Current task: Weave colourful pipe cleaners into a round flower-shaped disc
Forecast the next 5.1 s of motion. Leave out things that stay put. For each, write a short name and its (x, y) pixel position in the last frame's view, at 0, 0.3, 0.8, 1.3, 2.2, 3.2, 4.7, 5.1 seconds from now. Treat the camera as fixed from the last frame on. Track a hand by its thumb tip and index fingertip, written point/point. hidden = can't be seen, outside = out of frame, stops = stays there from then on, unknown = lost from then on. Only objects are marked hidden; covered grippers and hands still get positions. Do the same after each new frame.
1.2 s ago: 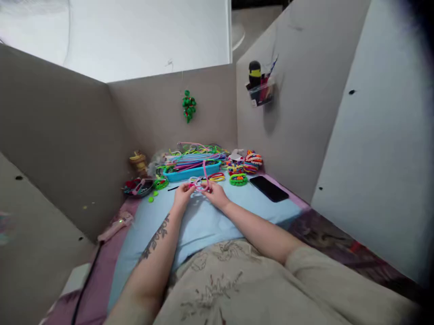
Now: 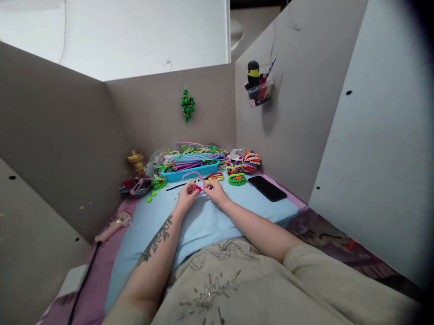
right hand: (205, 189)/(206, 189) (204, 188)/(205, 185) (203, 189)/(203, 188) (203, 188)/(203, 191) (203, 184)/(204, 188) (216, 183)/(210, 181) (211, 180)/(211, 178) (211, 182)/(210, 181)

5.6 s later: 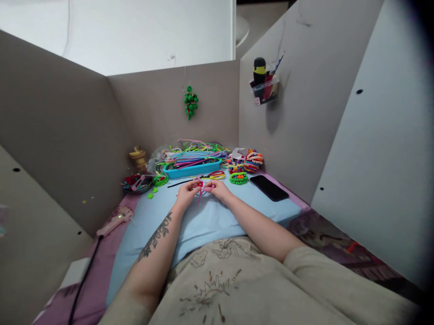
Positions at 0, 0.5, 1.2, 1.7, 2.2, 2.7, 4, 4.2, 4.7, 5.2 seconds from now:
pink and pale blue pipe cleaner weave: (201, 185) (201, 184) (205, 184) (195, 181) (196, 182) (203, 183) (204, 187) (204, 187) (198, 182) (191, 180)
left hand: (201, 188)/(200, 181) (202, 187)/(201, 181) (202, 190)/(204, 183) (194, 183)/(194, 178) (195, 183)/(195, 179) (203, 188)/(203, 184) (202, 190)/(201, 186) (202, 191)/(203, 184) (197, 186)/(199, 180) (191, 183)/(192, 177)
right hand: (204, 190)/(205, 187) (205, 189)/(205, 183) (202, 193)/(206, 179) (202, 193)/(202, 186) (205, 187)/(204, 190) (209, 185)/(207, 185) (205, 189)/(207, 192) (205, 190)/(208, 193) (201, 195)/(204, 191) (201, 201)/(200, 197)

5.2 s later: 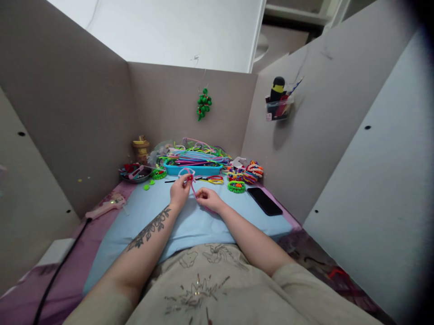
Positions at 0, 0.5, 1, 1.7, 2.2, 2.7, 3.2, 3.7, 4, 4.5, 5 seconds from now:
pink and pale blue pipe cleaner weave: (191, 179) (192, 179) (199, 182) (203, 187) stops
left hand: (190, 181)/(192, 176) (192, 181)/(192, 175) (200, 186)/(199, 179) (203, 190)/(204, 184) (199, 191)/(204, 186) (199, 190)/(202, 183) (202, 190)/(205, 186) (200, 188)/(202, 184) (200, 187)/(201, 185) stops
right hand: (197, 201)/(197, 197) (214, 181)/(210, 181) (200, 191)/(202, 185) (204, 187)/(207, 191) (204, 189)/(205, 186) (207, 187)/(209, 190) (207, 184)/(209, 191) (211, 186)/(213, 179) (214, 185)/(214, 183) (212, 182)/(212, 182) (211, 182)/(212, 183)

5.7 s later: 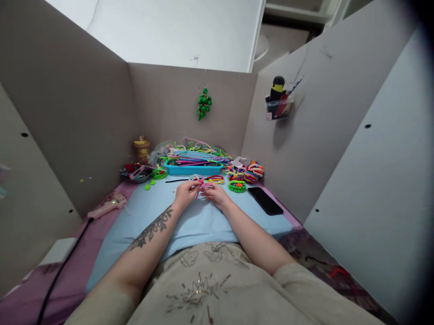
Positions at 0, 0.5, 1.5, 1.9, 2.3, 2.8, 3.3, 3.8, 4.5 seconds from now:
right hand: (203, 189)/(204, 186) (201, 195)/(204, 185) (205, 185)/(207, 184) (206, 184)/(208, 185) (206, 184)/(207, 186) (205, 186)/(207, 190) (205, 187)/(206, 191) (199, 196)/(196, 194) (208, 182)/(209, 185)

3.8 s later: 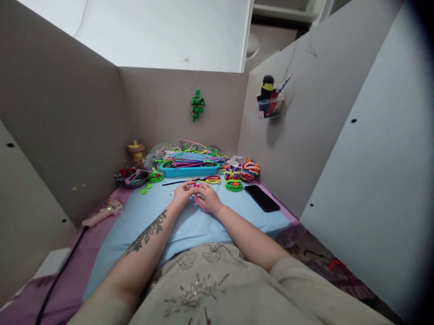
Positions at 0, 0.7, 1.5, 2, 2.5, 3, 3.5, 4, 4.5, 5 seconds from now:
left hand: (198, 189)/(197, 183) (201, 191)/(200, 185) (199, 190)/(200, 185) (198, 192)/(200, 188) (198, 190)/(199, 183) (200, 188)/(197, 178) (201, 190)/(200, 181) (199, 188)/(197, 182) (200, 190)/(199, 184) (202, 196)/(203, 190)
right hand: (197, 197)/(193, 196) (205, 184)/(206, 186) (203, 185)/(206, 190) (203, 187)/(205, 188) unknown

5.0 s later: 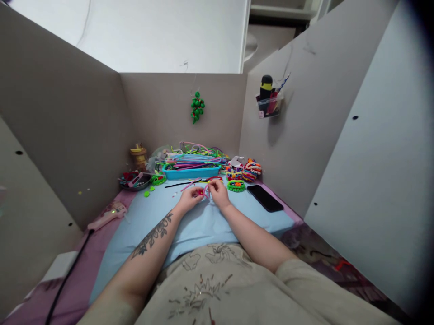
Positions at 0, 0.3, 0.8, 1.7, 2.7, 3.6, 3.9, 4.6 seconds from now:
pink and pale blue pipe cleaner weave: (202, 192) (203, 192) (202, 188) (202, 189) (199, 187) (200, 189) (199, 190) (194, 185)
left hand: (205, 197)/(205, 192) (205, 197)/(206, 191) (202, 191)/(201, 185) (201, 189)/(199, 184) (201, 190)/(198, 179) (201, 192)/(200, 182) (201, 194)/(199, 182) (197, 187)/(192, 179)
right hand: (209, 186)/(209, 186) (206, 188)/(207, 186) (203, 192)/(203, 187) (201, 191)/(203, 179) (204, 187)/(205, 188) (204, 189)/(203, 191) (203, 191)/(204, 194) (197, 197)/(195, 197)

